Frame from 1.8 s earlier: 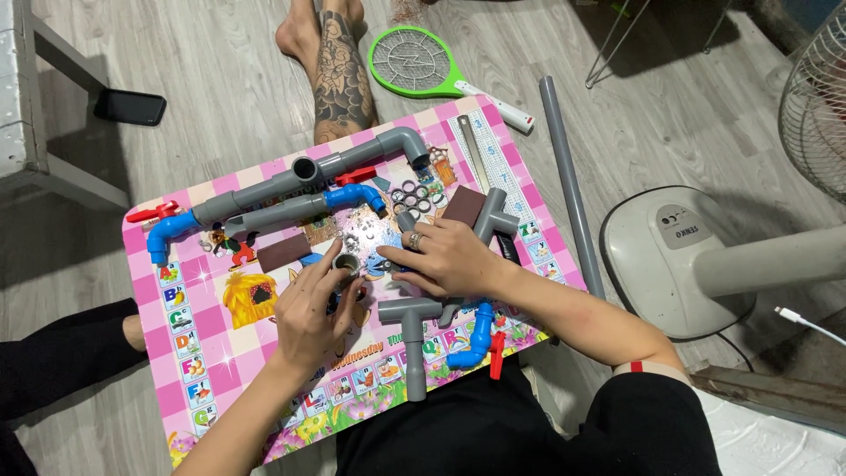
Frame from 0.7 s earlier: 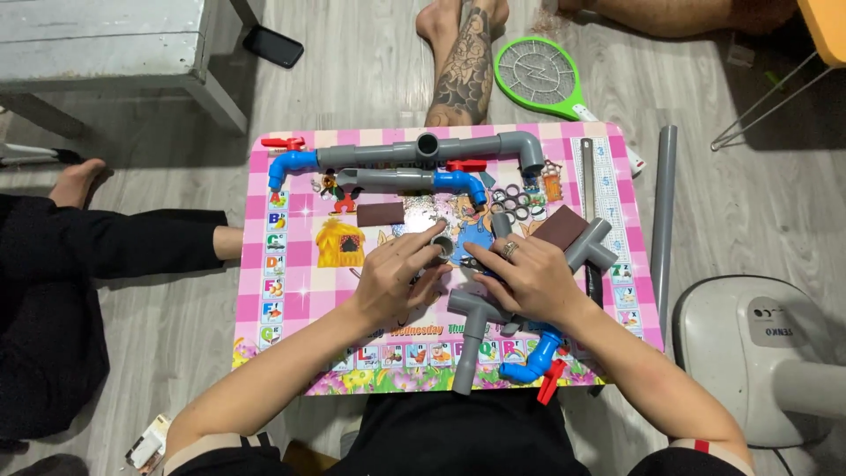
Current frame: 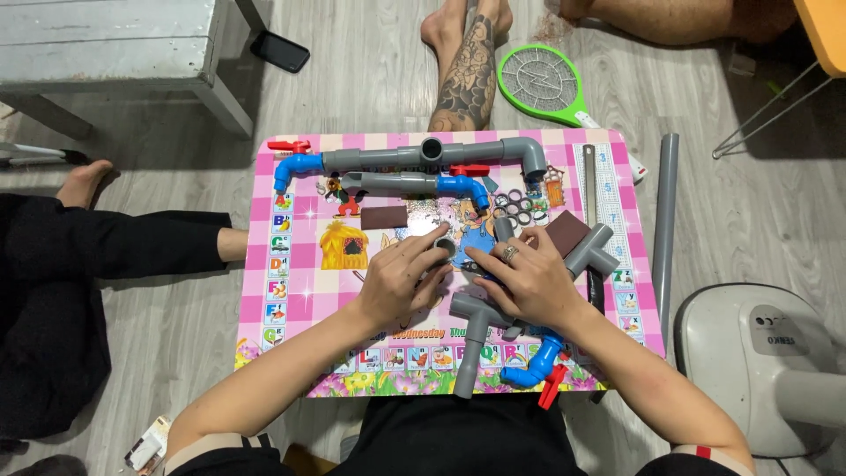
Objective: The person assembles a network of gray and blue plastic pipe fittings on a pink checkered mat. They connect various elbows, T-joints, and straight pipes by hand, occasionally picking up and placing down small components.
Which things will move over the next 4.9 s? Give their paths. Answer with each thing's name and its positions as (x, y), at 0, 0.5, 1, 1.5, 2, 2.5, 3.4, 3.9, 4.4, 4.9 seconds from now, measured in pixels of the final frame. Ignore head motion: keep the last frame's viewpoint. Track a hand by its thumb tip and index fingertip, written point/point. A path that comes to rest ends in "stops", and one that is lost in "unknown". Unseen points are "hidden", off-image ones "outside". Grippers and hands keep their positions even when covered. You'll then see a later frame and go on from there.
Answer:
blue-handled cutting pliers: (481, 270) (482, 267) (491, 267) (491, 268) (488, 265) (493, 268) (491, 260) (489, 258) (479, 262) (532, 248)
left hand: (452, 265)/(449, 250) (450, 262)/(440, 256) (455, 263)/(450, 254) (455, 263)/(441, 257) (452, 262)/(465, 263) (457, 267)/(455, 245) (451, 261)/(446, 229) stops
right hand: (476, 276)/(468, 249) (480, 272)/(472, 246) (488, 275)/(479, 245) (487, 275)/(481, 247) (486, 273)/(480, 246) (490, 278)/(476, 246) (498, 276)/(479, 238) (493, 274)/(475, 234) (484, 275)/(471, 247) (521, 236)/(521, 207)

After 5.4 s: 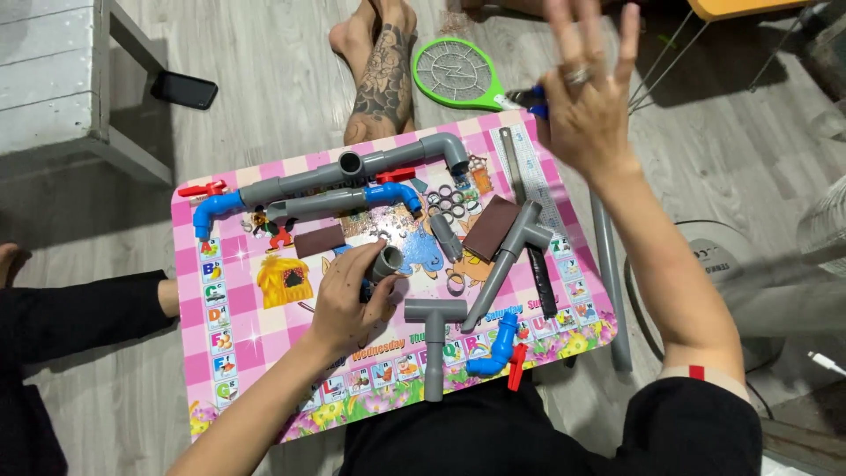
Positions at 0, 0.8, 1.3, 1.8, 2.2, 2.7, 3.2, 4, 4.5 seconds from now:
blue-handled cutting pliers: (531, 100) (551, 95) (509, 131) (497, 144) (462, 252) (480, 245) (455, 254) (438, 260) (439, 260)
right hand: (546, 65)/(544, 75) (527, 103)/(516, 91) (494, 143)/(496, 101) (477, 150)/(469, 143) (445, 252)/(453, 254) (459, 236)/(464, 228) (439, 245)/(445, 233) (442, 251)/(436, 227) (446, 248)/(437, 229)

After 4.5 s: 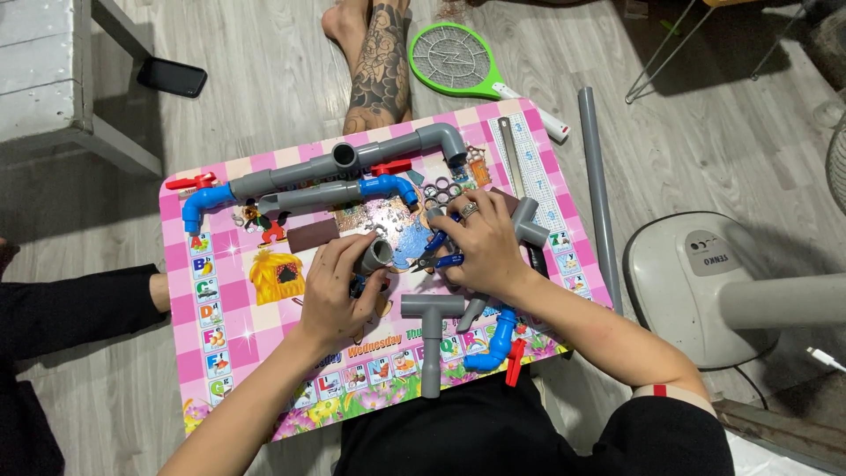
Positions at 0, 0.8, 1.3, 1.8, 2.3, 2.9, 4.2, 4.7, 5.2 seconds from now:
short gray pipe piece: (375, 257) (379, 255) (379, 256) (380, 257) (382, 260) (382, 258) (370, 272) (377, 283) (372, 268)
blue-handled cutting pliers: (435, 255) (434, 257) (435, 258) (440, 266) (441, 264) (440, 264) (434, 268) (434, 262) (430, 237)
left hand: (388, 268)/(375, 231) (390, 267)/(377, 231) (389, 267)/(379, 232) (391, 269)/(381, 234) (392, 271)/(383, 236) (394, 271)/(376, 236) (391, 278)/(363, 252) (400, 292)/(375, 259) (389, 279)/(368, 246)
right hand: (442, 243)/(433, 224) (441, 243)/(435, 225) (443, 246)/(436, 226) (448, 257)/(452, 255) (448, 262)/(453, 254) (448, 260)/(452, 251) (443, 256)/(441, 250) (438, 253)/(443, 242) (431, 254)/(427, 219)

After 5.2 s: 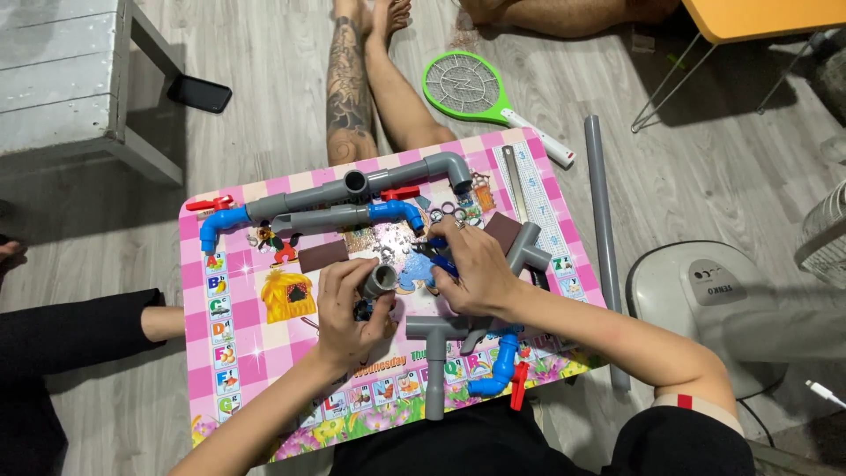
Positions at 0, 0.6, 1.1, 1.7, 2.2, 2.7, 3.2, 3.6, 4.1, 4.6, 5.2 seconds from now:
short gray pipe piece: (379, 282) (375, 276) (360, 263) (370, 264) (370, 264) (370, 264) (379, 269) (379, 266) (379, 267) (379, 265) (375, 273)
blue-handled cutting pliers: (436, 253) (439, 251) (420, 259) (409, 268) (408, 269) (412, 271) (415, 259) (415, 260) (417, 261) (417, 262) (422, 267)
left hand: (395, 292)/(376, 260) (389, 286)/(371, 253) (373, 272)/(357, 235) (381, 275)/(368, 238) (380, 276)/(368, 241) (380, 274)/(368, 241) (386, 276)/(375, 251) (384, 276)/(376, 247) (384, 276)/(376, 247) (377, 274)/(376, 240) (376, 274)/(373, 245)
right hand: (436, 270)/(434, 236) (437, 265)/(425, 231) (415, 271)/(407, 227) (404, 280)/(390, 238) (405, 283)/(390, 241) (408, 282)/(400, 247) (404, 266)/(400, 230) (406, 267)/(400, 232) (408, 267)/(403, 236) (407, 270)/(401, 234) (416, 275)/(409, 247)

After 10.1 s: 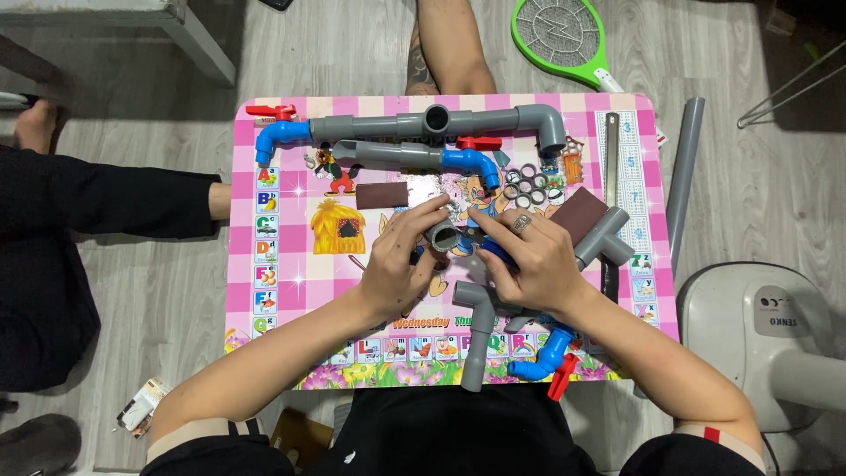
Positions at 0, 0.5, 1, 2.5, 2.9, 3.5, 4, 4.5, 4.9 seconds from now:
short gray pipe piece: (442, 237) (443, 236) (436, 238) (442, 237) (442, 236) (448, 240) (454, 238) (432, 221) (408, 207)
blue-handled cutting pliers: (488, 245) (488, 245) (491, 249) (492, 238) (491, 243) (501, 243) (507, 243) (502, 239) (491, 237)
left hand: (445, 238)/(448, 209) (442, 233)/(451, 205) (442, 238)/(442, 209) (439, 236)/(450, 212) (433, 236)/(454, 206) (446, 248)/(458, 218) (452, 242)/(456, 221) (444, 235)/(447, 200) (431, 229)/(454, 206)
right hand: (480, 248)/(471, 214) (486, 249)/(468, 228) (486, 254)/(469, 229) (491, 245)/(478, 224) (480, 248)/(474, 215) (489, 246)/(478, 203) (492, 246)/(482, 201) (488, 238)/(484, 196) (483, 236)/(475, 201)

